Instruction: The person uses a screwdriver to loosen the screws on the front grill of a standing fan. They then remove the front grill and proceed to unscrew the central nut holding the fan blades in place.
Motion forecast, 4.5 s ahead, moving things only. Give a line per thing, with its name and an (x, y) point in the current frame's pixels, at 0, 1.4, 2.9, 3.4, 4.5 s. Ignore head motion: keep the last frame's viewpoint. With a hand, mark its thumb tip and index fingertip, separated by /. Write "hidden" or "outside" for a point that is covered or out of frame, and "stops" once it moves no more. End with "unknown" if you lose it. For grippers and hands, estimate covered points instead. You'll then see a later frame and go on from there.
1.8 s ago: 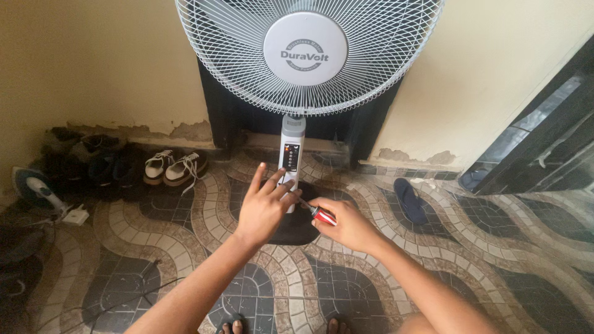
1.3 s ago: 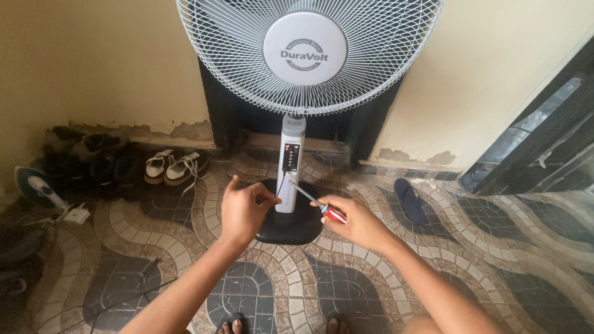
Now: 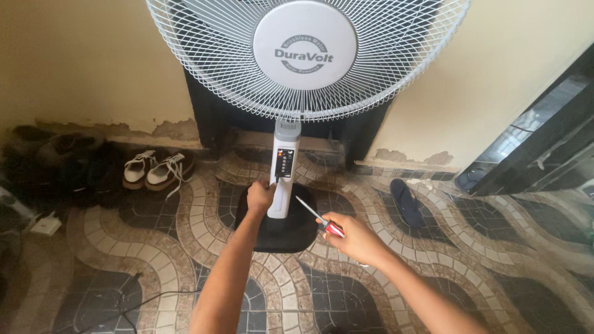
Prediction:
red and white flag-pattern screwdriver: (329, 225) (323, 221) (360, 161) (354, 142) (358, 132)
thin black power cable: (276, 186) (253, 256) hidden hidden hidden
left hand: (275, 186)/(269, 185) (277, 199)/(279, 202) (290, 143)/(289, 134) (302, 126)/(306, 124) (301, 128)/(306, 125)
right hand: (325, 237)/(320, 221) (318, 231)/(319, 209) (363, 172)/(355, 158) (359, 148)/(347, 137) (359, 141)/(368, 131)

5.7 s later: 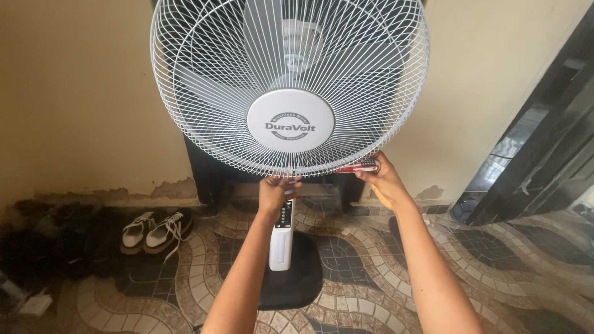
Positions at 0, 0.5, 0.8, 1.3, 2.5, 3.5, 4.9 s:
left hand: (287, 178)/(294, 176) (284, 177)/(289, 176) (285, 177)/(289, 177) (285, 177)/(290, 177) (283, 177)/(288, 176) (284, 178)/(284, 170) (282, 178)/(284, 169)

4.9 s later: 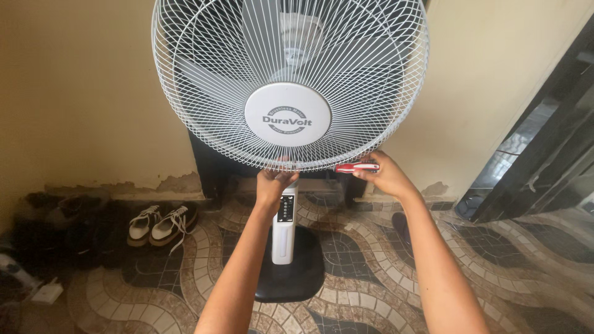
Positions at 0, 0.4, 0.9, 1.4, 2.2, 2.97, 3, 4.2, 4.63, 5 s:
red and white flag-pattern screwdriver: (347, 168) (347, 169) (345, 168) (384, 158) (414, 117) (414, 122) (413, 122) (350, 181) (350, 178) (350, 174)
white front grill of standing fan: (289, 90) (289, 90) (289, 90) (289, 90) (285, 64) (296, 70) (296, 71) (299, 87) stops
left hand: (285, 173)/(287, 165) (287, 172)/(288, 159) (287, 173)/(289, 168) (231, 156)/(230, 150) (215, 122)/(183, 108) (219, 127)/(181, 114) (220, 127)/(181, 114) (299, 171)/(303, 165) (299, 172)/(304, 170) (297, 173)/(305, 170)
right hand: (356, 173)/(363, 160) (354, 177)/(355, 161) (351, 177)/(356, 162) (386, 164)/(390, 154) (383, 120)/(397, 103) (384, 122)/(397, 108) (385, 122)/(397, 108) (355, 188)/(343, 175) (357, 184)/(352, 174) (356, 175)/(353, 169)

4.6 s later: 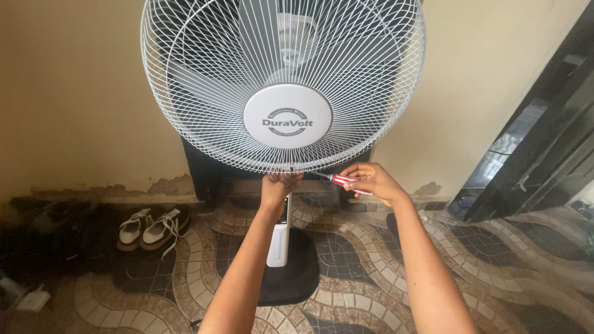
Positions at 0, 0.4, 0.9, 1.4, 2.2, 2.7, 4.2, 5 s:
red and white flag-pattern screwdriver: (341, 180) (340, 177) (340, 178) (341, 175) (335, 178) (338, 177) (381, 162) (415, 126)
white front grill of standing fan: (286, 91) (286, 91) (286, 91) (286, 91) (286, 91) (286, 91) (286, 91) (279, 68)
left hand: (289, 174)/(295, 172) (287, 175)/(295, 172) (286, 173)/(293, 170) (287, 173)/(293, 169) (286, 173)/(291, 168) (271, 163)/(268, 150) (225, 151)/(204, 139) (203, 128)/(172, 113)
right hand: (347, 187)/(342, 176) (346, 177)/(344, 171) (342, 165)/(353, 186) (340, 187)/(349, 171) (344, 182)/(343, 178) (338, 185)/(344, 175) (366, 162)/(367, 158) (383, 118)/(396, 102)

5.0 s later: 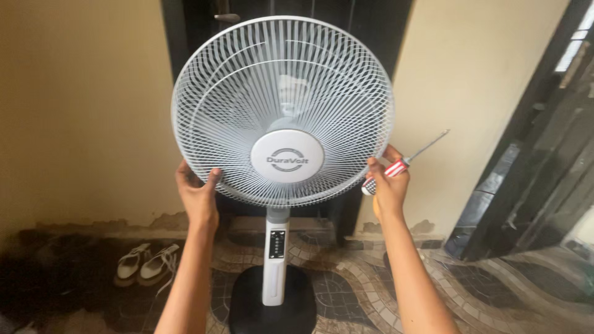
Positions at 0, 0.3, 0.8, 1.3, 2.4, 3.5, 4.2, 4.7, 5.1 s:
red and white flag-pattern screwdriver: (397, 168) (398, 167) (396, 171) (363, 229) (339, 218) (340, 204) (338, 210) (337, 207) (340, 201)
white front grill of standing fan: (284, 121) (284, 121) (286, 122) (290, 134) stops
left hand: (218, 168)/(193, 155) (218, 171)/(185, 155) (223, 173)/(187, 154) (278, 208)/(266, 196) (294, 208)/(296, 201) (285, 206)/(289, 206) (284, 207)/(290, 207) (293, 209)/(292, 201) (276, 201)/(281, 187)
right hand: (370, 161)/(381, 148) (369, 159)/(382, 146) (367, 161)/(381, 148) (358, 229)/(355, 219) (345, 216)/(335, 212) (355, 196)/(351, 202) (347, 206)/(350, 205) (349, 205)/(348, 202) (344, 205)/(347, 188)

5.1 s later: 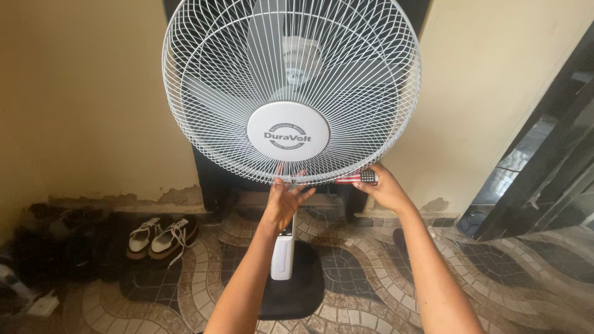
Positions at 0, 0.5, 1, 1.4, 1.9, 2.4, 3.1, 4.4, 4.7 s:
red and white flag-pattern screwdriver: (349, 178) (346, 181) (346, 183) (344, 187) (348, 182) (346, 183) (429, 167) (435, 140) (431, 146)
left hand: (278, 179)/(285, 162) (277, 176)/(285, 166) (278, 177)/(286, 172) (286, 189)/(290, 187) (288, 185)/(289, 185) (287, 186)/(290, 186) (175, 148)/(175, 139) (220, 145)/(178, 120) (227, 144)/(175, 121)
right hand: (353, 183)/(358, 164) (354, 183)/(355, 174) (354, 193)/(354, 174) (352, 190)/(356, 185) (351, 189)/(356, 167) (352, 191)/(355, 177) (413, 169)/(415, 169) (394, 132)/(410, 119) (390, 135)/(405, 122)

